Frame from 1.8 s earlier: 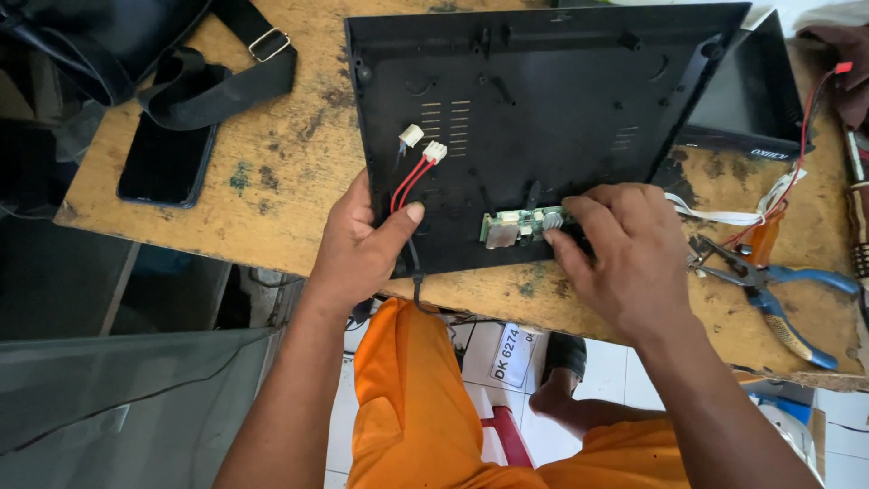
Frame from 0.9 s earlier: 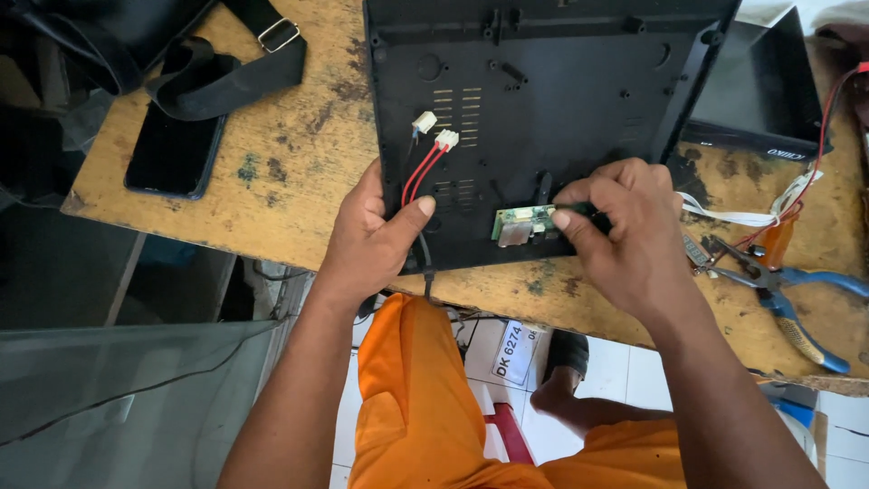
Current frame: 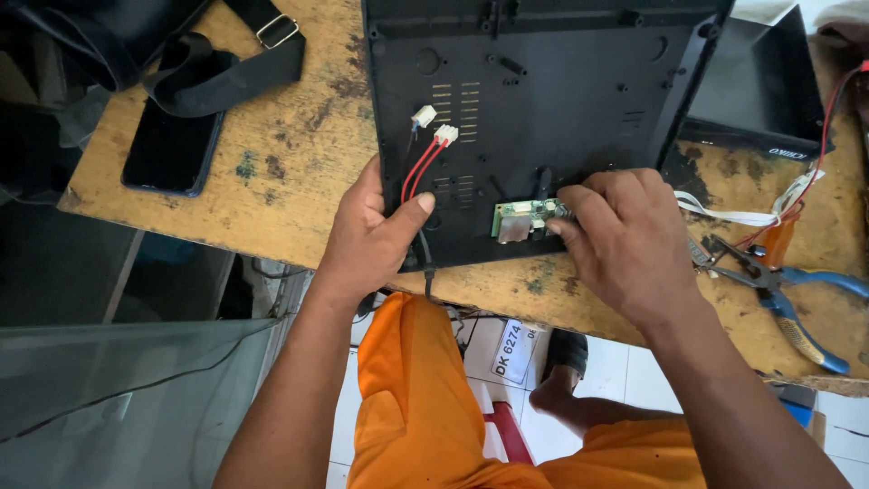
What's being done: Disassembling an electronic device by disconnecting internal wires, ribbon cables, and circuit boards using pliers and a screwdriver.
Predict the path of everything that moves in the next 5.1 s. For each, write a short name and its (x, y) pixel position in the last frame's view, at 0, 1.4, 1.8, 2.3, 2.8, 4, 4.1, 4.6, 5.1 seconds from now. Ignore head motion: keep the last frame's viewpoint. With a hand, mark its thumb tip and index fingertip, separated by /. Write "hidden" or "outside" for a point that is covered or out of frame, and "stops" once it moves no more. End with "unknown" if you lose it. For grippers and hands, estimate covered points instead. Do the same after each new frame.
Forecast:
black plastic device casing: (538, 117) (557, 114) (556, 117) (542, 119) (551, 123) (536, 119) stops
blue-handled pliers: (775, 291) (775, 291) (775, 291) (775, 291) (775, 291) (797, 285) (792, 286) outside outside
left hand: (427, 194)/(421, 142) (447, 168)/(427, 110) (455, 167)/(421, 93) (515, 211)/(513, 194) (534, 254)/(523, 202) (513, 238)/(518, 219) stops
right hand: (552, 220)/(564, 195) (629, 256)/(640, 241) (630, 260)/(639, 251) (642, 260)/(645, 250) (639, 263)/(644, 251) (773, 311)/(809, 261) (769, 319)/(800, 263) (841, 324)/(857, 291) outside

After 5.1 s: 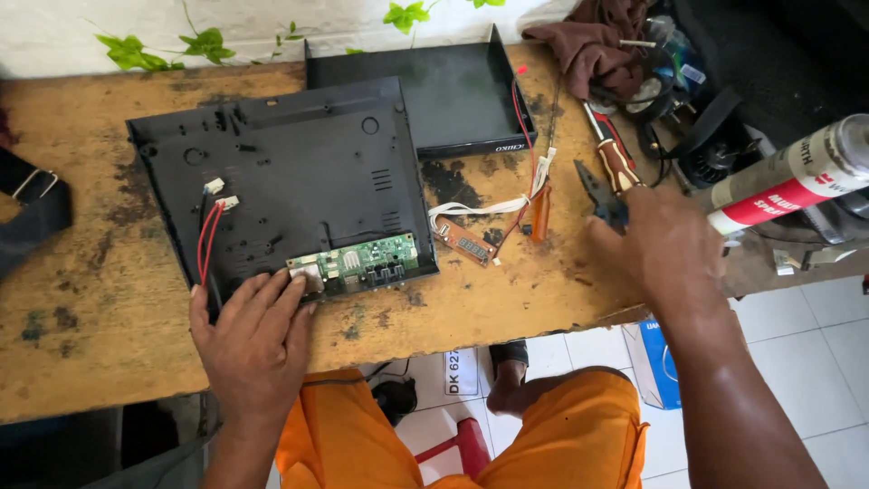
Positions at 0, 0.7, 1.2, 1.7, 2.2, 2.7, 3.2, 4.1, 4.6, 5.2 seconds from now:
blue-handled pliers: (608, 208) (587, 290) (599, 272) (579, 250) (588, 249) (588, 249) (588, 249) (588, 249) (545, 251) (574, 232)
orange-handled screwdriver: (545, 185) (545, 185) (545, 185) (545, 185) (561, 175) (558, 161) stops
right hand: (593, 217)/(629, 223) (568, 305)/(597, 294) (575, 281)/(603, 292) (545, 237)/(587, 221) (560, 213)/(563, 189) (579, 200)/(590, 191) (636, 202)/(632, 174) (632, 184)/(629, 149) (534, 262)/(563, 221) (582, 241)/(599, 202)

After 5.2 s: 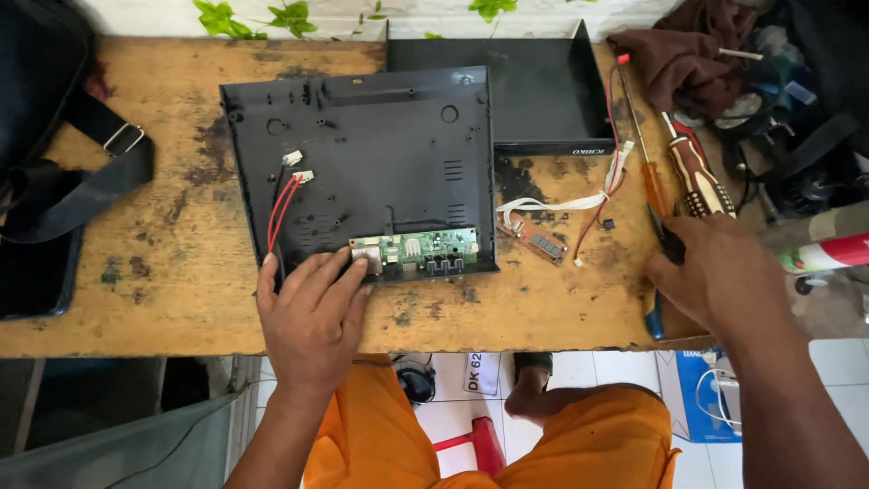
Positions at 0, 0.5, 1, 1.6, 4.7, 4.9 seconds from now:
black plastic device casing: (364, 174) (363, 174) (364, 176) (364, 176) (400, 167) (398, 164)
orange-handled screwdriver: (646, 163) (646, 163) (646, 163) (649, 162) (579, 304) (565, 304)
left hand: (363, 282)/(363, 267) (360, 280)/(361, 273) (364, 282)/(361, 270) (359, 281)/(361, 272) (263, 214)/(267, 202) (272, 218)/(265, 192)
right hand: (651, 258)/(673, 219) (591, 263)/(600, 249) (536, 276)/(534, 251) (652, 191)/(673, 168) (653, 313)/(643, 301) (633, 339)/(627, 310)

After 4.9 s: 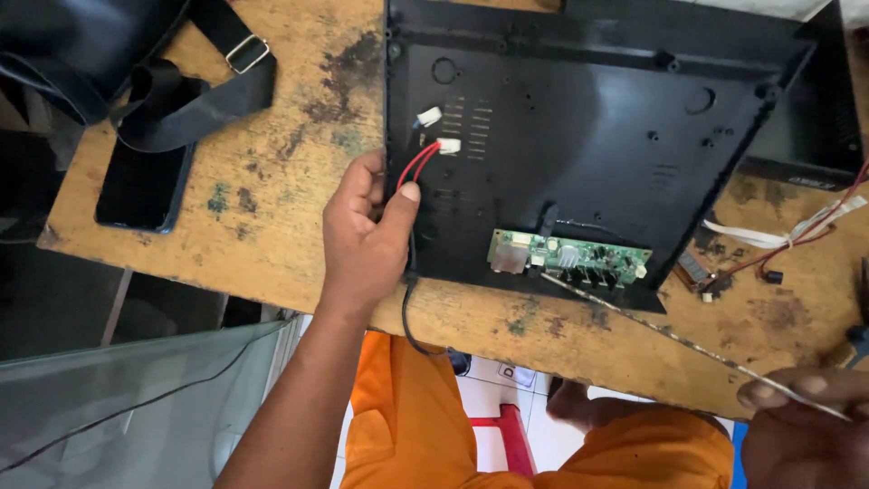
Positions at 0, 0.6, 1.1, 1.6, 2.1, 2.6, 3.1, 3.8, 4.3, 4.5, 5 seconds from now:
black plastic device casing: (568, 149) (564, 150) (569, 150) (568, 145) (577, 144) (559, 149) (549, 152) (542, 154) (546, 154) stops
orange-handled screwdriver: (747, 374) (772, 337) (771, 323) (740, 326) (736, 332) (779, 281) (830, 290) outside (865, 283) outside outside
left hand: (412, 188)/(407, 153) (411, 196)/(398, 145) (395, 198)/(398, 144) (396, 195)/(403, 141) (411, 200)/(400, 140) (408, 200)/(380, 135) (406, 200)/(376, 137) (400, 198)/(378, 135) (410, 202)/(376, 129) (414, 201)/(394, 139) (524, 286)/(498, 229)
right hand: (816, 433)/(814, 395) (866, 347)/(837, 314) (769, 311)/(739, 288) (762, 325)/(746, 302) (627, 319)/(626, 298) (758, 268)/(758, 270) (790, 261)/(787, 257) (784, 274)/(781, 264) (793, 247)/(793, 246) stops

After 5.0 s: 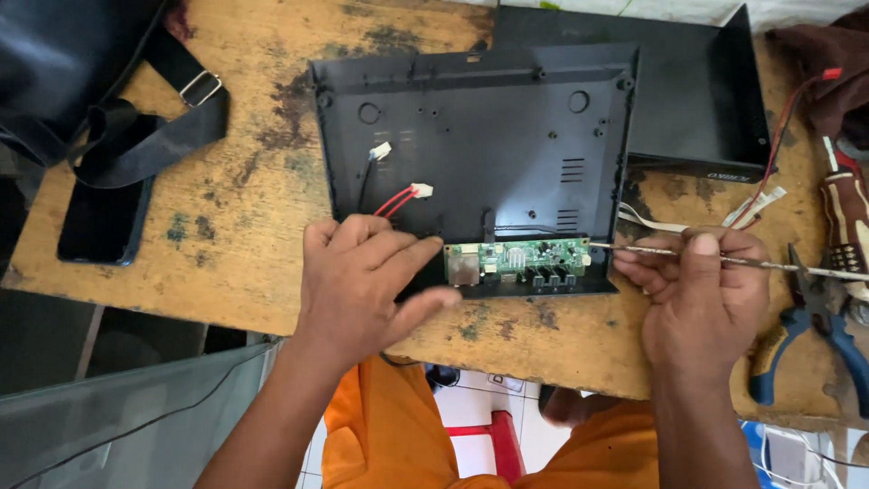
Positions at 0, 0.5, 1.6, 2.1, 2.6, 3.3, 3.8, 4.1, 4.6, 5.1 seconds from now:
black plastic device casing: (475, 171) (475, 179) (482, 181) (481, 186) (466, 215) (458, 219) (458, 219) (458, 219) (458, 219) (459, 206)
orange-handled screwdriver: (774, 265) (779, 257) (780, 244) (777, 254) (794, 264) (774, 262) (739, 263) (721, 262) (709, 260) (700, 252)
red wires with white connector: (398, 200) (398, 200) (398, 200) (398, 200) (398, 200) (384, 227) (368, 227) (331, 235) (342, 257) (342, 257)
left hand: (458, 295)/(434, 242) (433, 307)/(446, 251) (433, 311)/(446, 259) (445, 312)/(450, 275) (445, 332)/(414, 357) (378, 296)/(382, 289) (361, 253)/(359, 243) (330, 260)/(333, 256) (315, 287)/(316, 258) (309, 239)/(323, 220)
right hand: (708, 235)/(708, 242) (703, 230)/(691, 240) (703, 225)/(692, 237) (704, 231)/(696, 240) (695, 242)/(695, 252) (687, 240)/(679, 249) (686, 238)/(681, 246) (686, 237)/(678, 248) (685, 236)/(679, 245) (697, 236)/(669, 243)

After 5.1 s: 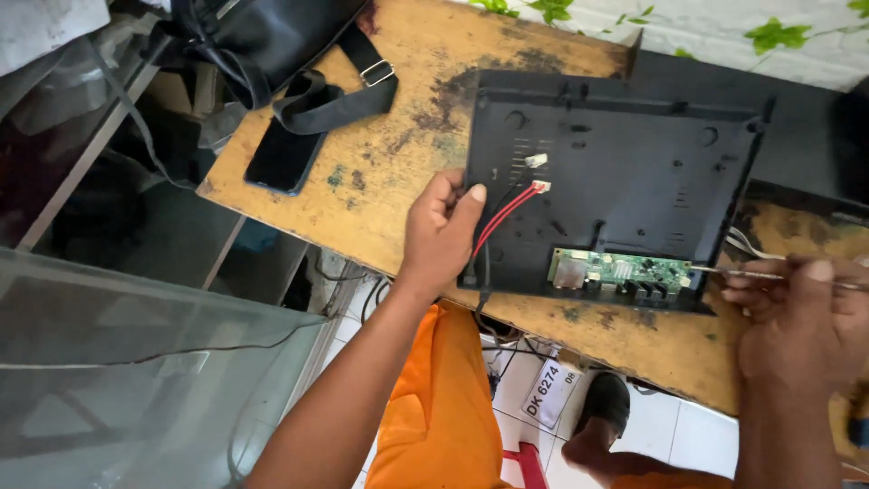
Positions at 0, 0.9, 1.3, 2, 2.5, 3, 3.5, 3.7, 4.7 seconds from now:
black plastic device casing: (608, 190) (604, 170) (606, 159) (614, 157) (616, 157) (601, 174) (603, 167) (602, 174) (616, 178)
orange-handled screwdriver: (821, 281) (419, 229) (393, 260) (390, 247) (389, 246) (386, 228) (392, 252) (390, 249) (506, 161)
red wires with white connector: (506, 212) (506, 212) (529, 184) (525, 179) (526, 176) (529, 176) (533, 176) (529, 202) (513, 216)
left hand: (479, 191)/(487, 181) (466, 171)/(482, 150) (463, 175)/(476, 153) (469, 174)/(480, 158) (470, 169)/(484, 159) (465, 161)/(480, 169) (466, 167)/(479, 158) (466, 165)/(477, 149) (470, 177)/(475, 152)
right hand: (821, 266)/(788, 270) (487, 252)/(463, 233) (487, 245)/(474, 246) (473, 241)/(478, 250) (471, 241)/(479, 245) (467, 235)/(468, 236) (482, 229)/(489, 244) (487, 250)/(487, 251) (573, 209)/(561, 205)

